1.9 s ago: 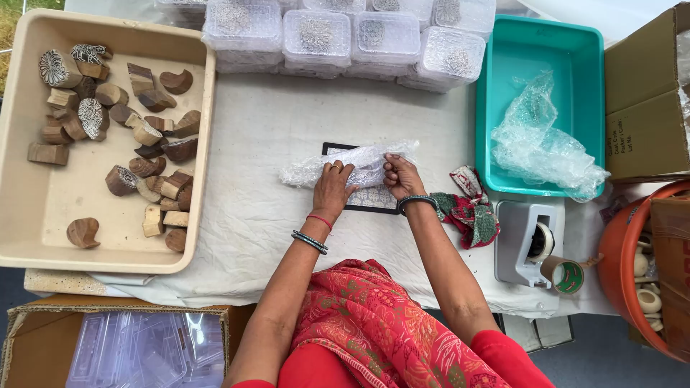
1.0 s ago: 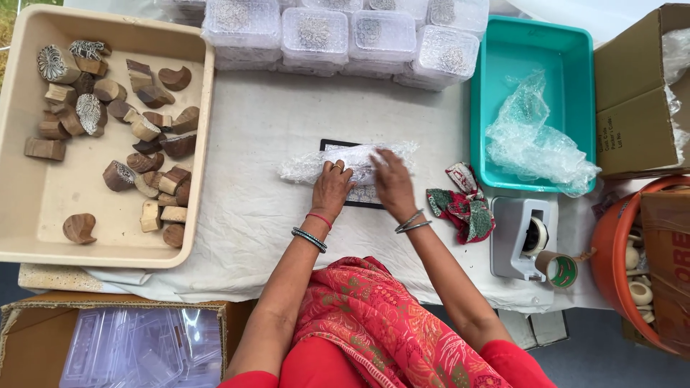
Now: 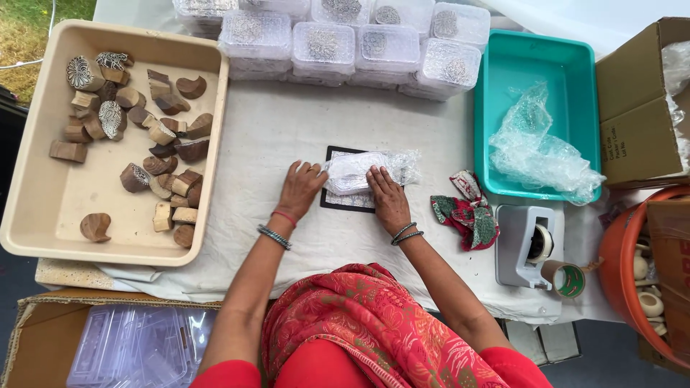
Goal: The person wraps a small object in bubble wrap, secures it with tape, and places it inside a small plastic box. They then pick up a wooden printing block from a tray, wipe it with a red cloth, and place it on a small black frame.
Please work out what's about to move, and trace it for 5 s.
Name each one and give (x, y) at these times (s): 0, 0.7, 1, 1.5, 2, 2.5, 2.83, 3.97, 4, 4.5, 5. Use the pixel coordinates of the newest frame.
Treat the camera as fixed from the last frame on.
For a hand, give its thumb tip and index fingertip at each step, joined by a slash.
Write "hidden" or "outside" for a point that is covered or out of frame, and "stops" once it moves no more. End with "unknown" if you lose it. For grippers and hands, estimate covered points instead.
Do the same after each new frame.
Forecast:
left hand: (311, 179)/(323, 173) (355, 190)/(357, 163) (344, 190)/(350, 177) (344, 190)/(350, 178) (346, 191)/(351, 183) (343, 192)/(351, 185) (343, 193)/(352, 188) (348, 190)/(351, 185) (348, 190)/(350, 185) (348, 190)/(360, 172) (348, 190)/(360, 174)
right hand: (377, 194)/(368, 171) (378, 194)/(369, 170) (377, 197)/(367, 173) (368, 192)/(366, 170) (390, 182)/(394, 176) (380, 177)/(387, 178) (381, 173)/(387, 170) (377, 173)/(380, 170) (378, 173)/(380, 169) (377, 171)/(390, 170) (414, 169)/(414, 163)

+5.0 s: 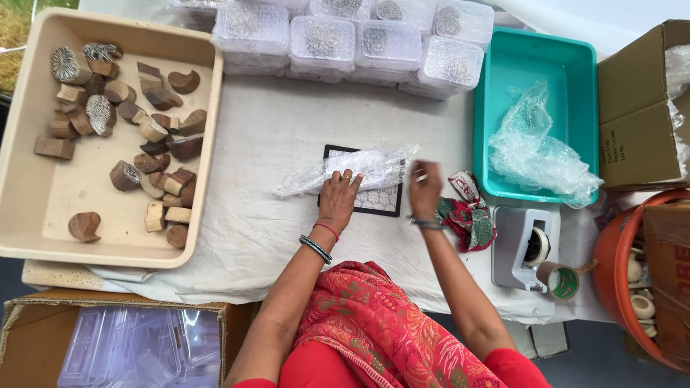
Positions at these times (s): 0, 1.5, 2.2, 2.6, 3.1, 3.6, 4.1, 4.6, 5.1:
bubble-wrapped small plastic box: (351, 169) (352, 169) (360, 164) (362, 166) (362, 168) (375, 165) (372, 169) (372, 165) (369, 164)
strip of clear tape: hidden hidden hidden hidden hidden (545, 273) (527, 263) (543, 273) (527, 277)
left hand: (348, 191)/(360, 174) (348, 189)/(354, 178) (351, 184)/(356, 168) (350, 184)/(363, 168) (349, 185)/(365, 170) (362, 181)/(372, 169) stops
right hand: (414, 169)/(415, 163) (374, 194)/(371, 170) (377, 191)/(378, 168) (382, 194)/(379, 170) (394, 215)/(400, 192) (563, 273)/(564, 270) (529, 265)/(527, 265) (556, 272)/(550, 274) (530, 282)/(529, 284)

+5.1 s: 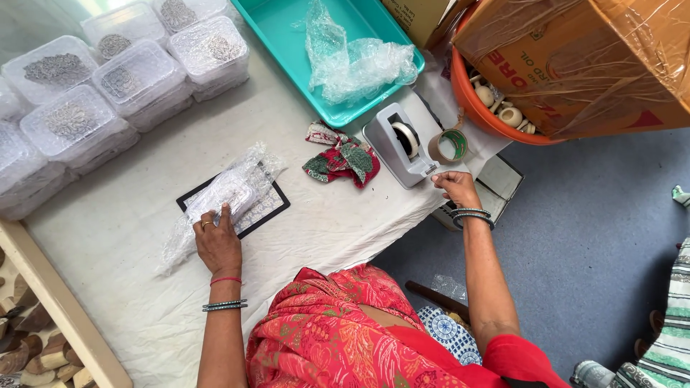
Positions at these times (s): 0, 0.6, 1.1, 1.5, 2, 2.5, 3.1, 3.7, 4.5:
strip of clear tape: (429, 175) (337, 185) (244, 196) (235, 202) (233, 203) (236, 200) hidden hidden hidden
left hand: (229, 222)/(227, 206) (219, 230)/(222, 209) (228, 229)/(227, 211) (229, 231)/(227, 212) (229, 232)/(226, 212) (227, 228)/(221, 203) (230, 245)/(223, 219) (177, 248)/(175, 263) (191, 226)/(177, 222)
right hand: (433, 177)/(435, 179) (453, 174)/(454, 173) (244, 194)/(249, 196) (232, 201)/(239, 199) (231, 202)/(241, 192) (239, 199)/(253, 192) (263, 195)/(272, 190) (230, 243)/(208, 228) (231, 251)/(211, 232)

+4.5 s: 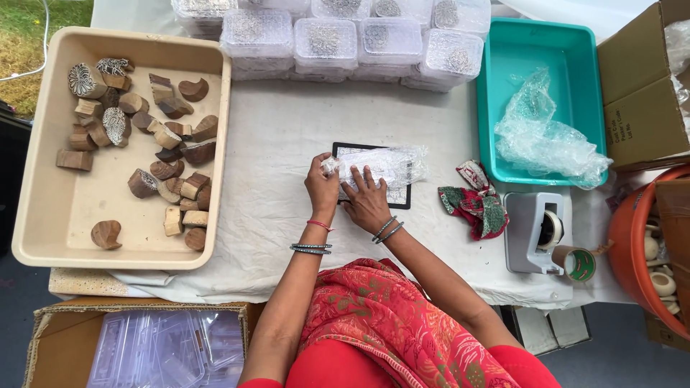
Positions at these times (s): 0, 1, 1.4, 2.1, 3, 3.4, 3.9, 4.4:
left hand: (337, 166)/(331, 156) (321, 164)/(324, 157) (359, 185)/(356, 161) (354, 210)/(356, 183) (362, 192)/(362, 165) (371, 197)/(364, 166) (366, 201)/(364, 166) (364, 201)/(364, 166)
right hand: (344, 206)/(343, 181) (372, 169)/(369, 168) (374, 173)/(376, 167) (367, 192)/(368, 168) (371, 193)/(375, 167) (403, 171)/(406, 152) (398, 192)/(393, 175) (397, 197)/(401, 181)

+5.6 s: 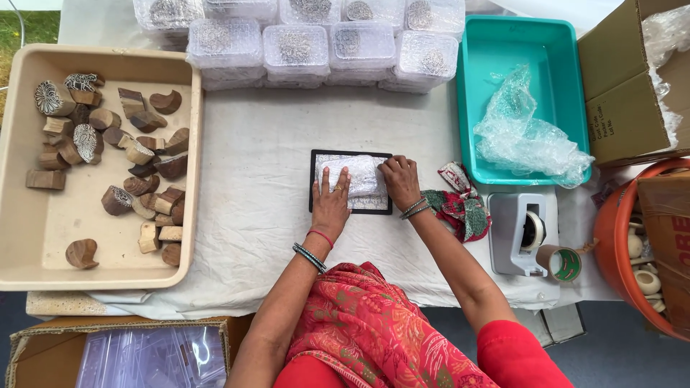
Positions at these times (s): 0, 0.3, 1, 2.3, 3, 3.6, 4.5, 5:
right hand: (385, 175)/(379, 166) (384, 182)/(386, 165) (380, 189)/(383, 178) (378, 176)/(394, 159) (386, 168)/(386, 157) (383, 170)/(389, 157) (377, 177)/(386, 163) (371, 170)/(377, 157)

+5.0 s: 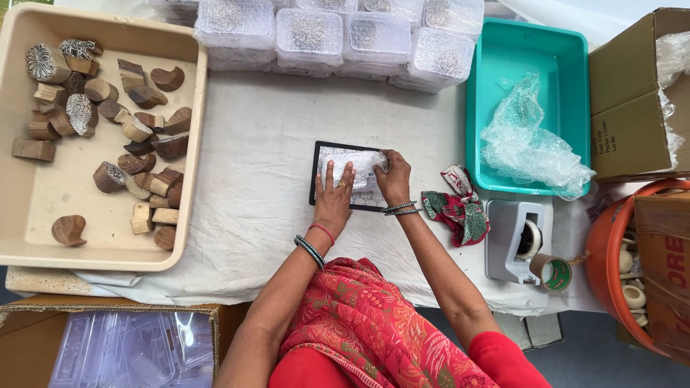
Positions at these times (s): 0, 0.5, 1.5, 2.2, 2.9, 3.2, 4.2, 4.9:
left hand: (350, 212)/(353, 168) (353, 212)/(357, 169) (357, 204)/(359, 169) (354, 210)/(366, 175) (355, 210)/(364, 174) (354, 208)/(364, 173) (356, 212)/(364, 174) (358, 212)/(356, 175)
right hand: (375, 166)/(382, 153) (364, 178)/(364, 161) (356, 192)/(366, 167) (365, 170)/(365, 158) (359, 166)/(361, 137) (356, 148)/(365, 136) (369, 167)/(365, 156) (358, 166)/(362, 163)

